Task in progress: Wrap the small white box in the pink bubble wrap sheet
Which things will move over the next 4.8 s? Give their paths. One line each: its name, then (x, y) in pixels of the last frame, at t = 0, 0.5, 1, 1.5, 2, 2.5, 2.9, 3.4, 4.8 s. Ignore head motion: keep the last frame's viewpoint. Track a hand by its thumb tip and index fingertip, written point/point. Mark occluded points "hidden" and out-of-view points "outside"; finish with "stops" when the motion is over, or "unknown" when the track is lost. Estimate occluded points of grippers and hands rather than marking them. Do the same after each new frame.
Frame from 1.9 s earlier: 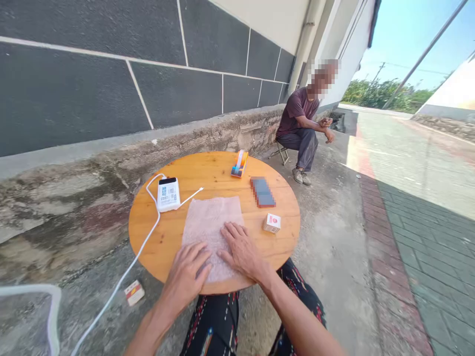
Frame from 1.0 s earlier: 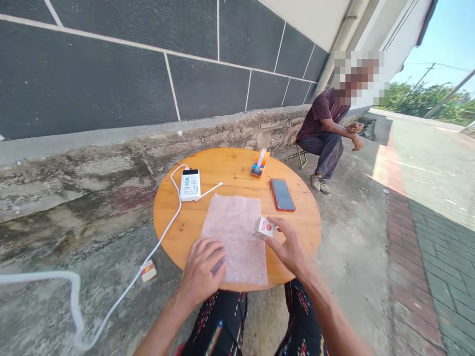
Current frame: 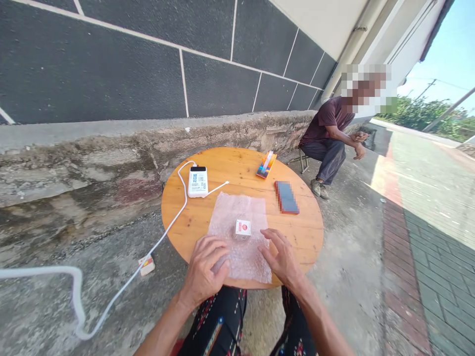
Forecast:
pink bubble wrap sheet: (240, 236) (240, 236) (241, 231) (243, 217) (245, 222) (246, 229) (245, 226) (241, 227) (247, 226)
left hand: (226, 259)/(231, 254) (217, 277)/(225, 261) (222, 266)/(230, 252) (235, 227)/(238, 225) (238, 231)/(239, 230) (239, 235)/(238, 240) (240, 235)/(239, 240) (217, 248)/(213, 253) (230, 238)/(229, 241)
right hand: (263, 246)/(260, 232) (257, 285)/(252, 279) (265, 265)/(261, 268) (267, 229)/(265, 228) (266, 237)/(268, 220) (281, 251)/(283, 236) (249, 251)/(241, 238) (247, 251)/(239, 241) (247, 250)/(239, 242)

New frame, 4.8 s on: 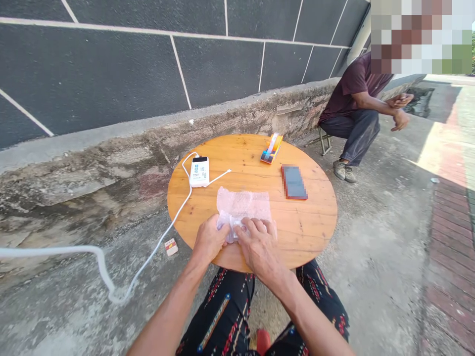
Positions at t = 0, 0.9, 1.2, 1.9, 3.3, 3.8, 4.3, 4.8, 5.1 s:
left hand: (227, 225)/(227, 228) (233, 240)/(239, 227) (235, 237)/(246, 234) (236, 239)/(248, 235) (232, 237)/(245, 241) stops
right hand: (242, 237)/(235, 229) (244, 236)/(240, 217) (248, 235)/(243, 213) (279, 236)/(279, 231) (259, 227)/(269, 211) (256, 221)/(264, 208) (251, 223)/(257, 203) (248, 223)/(253, 207) (250, 230)/(247, 211)

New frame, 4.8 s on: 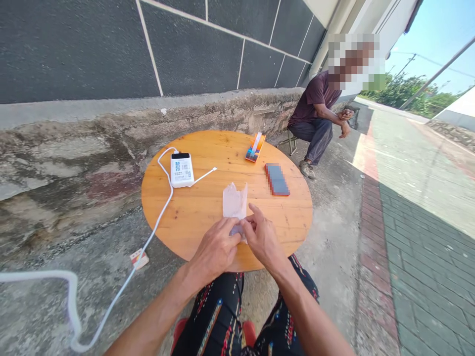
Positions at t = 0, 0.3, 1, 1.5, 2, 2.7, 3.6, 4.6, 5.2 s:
left hand: (231, 241)/(244, 241) (230, 240)/(243, 242) (237, 229)/(237, 229) (233, 230)/(236, 230) (233, 227)/(237, 231) (233, 226)/(237, 230) (233, 228)/(238, 232) (233, 220)/(236, 226) (234, 233)/(238, 239)
right hand: (245, 221)/(247, 205) (247, 229)/(243, 210) (244, 236)/(240, 208) (244, 238)/(243, 209) (250, 203)/(238, 200) (236, 203)/(232, 209) (240, 247)/(237, 220) (241, 234)/(234, 223) (241, 251)/(239, 216)

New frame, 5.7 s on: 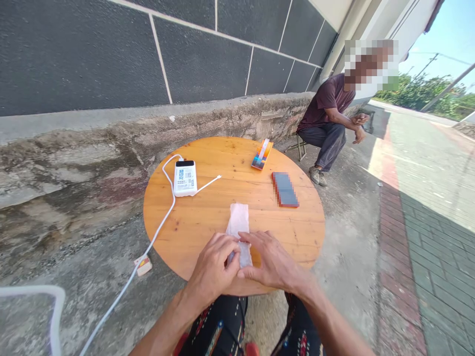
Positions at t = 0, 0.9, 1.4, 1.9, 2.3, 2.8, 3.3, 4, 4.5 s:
small white box with red logo: hidden hidden (237, 254) (241, 244) (238, 241) (238, 245) (237, 245) (238, 241) (237, 232)
left hand: (234, 253)/(240, 259) (235, 246)/(236, 254) (231, 242)/(237, 232) (234, 243)/(235, 227) (237, 249)/(239, 230) (235, 253)/(237, 232) (235, 252)/(238, 235) (236, 245)/(237, 234) (232, 221)/(230, 224)
right hand: (237, 277)/(239, 236) (236, 268)/(240, 246) (239, 262)/(239, 246) (239, 245)/(238, 236) (240, 249)/(237, 229) (244, 253)/(239, 226) (245, 254)/(240, 234) (245, 250)/(237, 233) (244, 235)/(242, 218)

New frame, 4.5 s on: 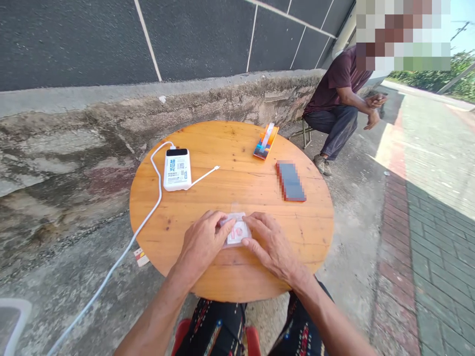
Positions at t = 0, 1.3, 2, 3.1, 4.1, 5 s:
small white box with red logo: (237, 233) (239, 237) (238, 237) (235, 237) (241, 239) (243, 224)
pink bubble wrap sheet: (236, 230) (238, 237) (239, 237) (234, 236) (242, 241) (243, 227)
left hand: (232, 221)/(229, 223) (231, 246)/(236, 235) (231, 246)/(235, 236) (234, 246)/(238, 236) (235, 249)/(237, 233) (241, 238)/(232, 209)
right hand: (246, 238)/(243, 218) (240, 207)/(236, 202) (240, 207)/(235, 201) (244, 231)/(232, 223) (280, 338)/(275, 322) (285, 355)/(281, 341)

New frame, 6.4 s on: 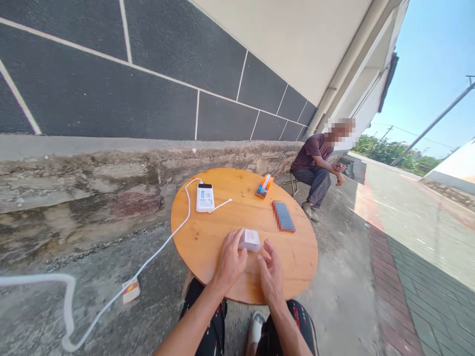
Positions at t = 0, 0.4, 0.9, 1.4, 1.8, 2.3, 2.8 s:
right hand: (260, 255)/(265, 243) (254, 242)/(251, 232) (265, 245)/(269, 232) (253, 263)/(264, 238) (258, 256)/(264, 227) (260, 250)/(262, 229) (264, 240)/(259, 239)

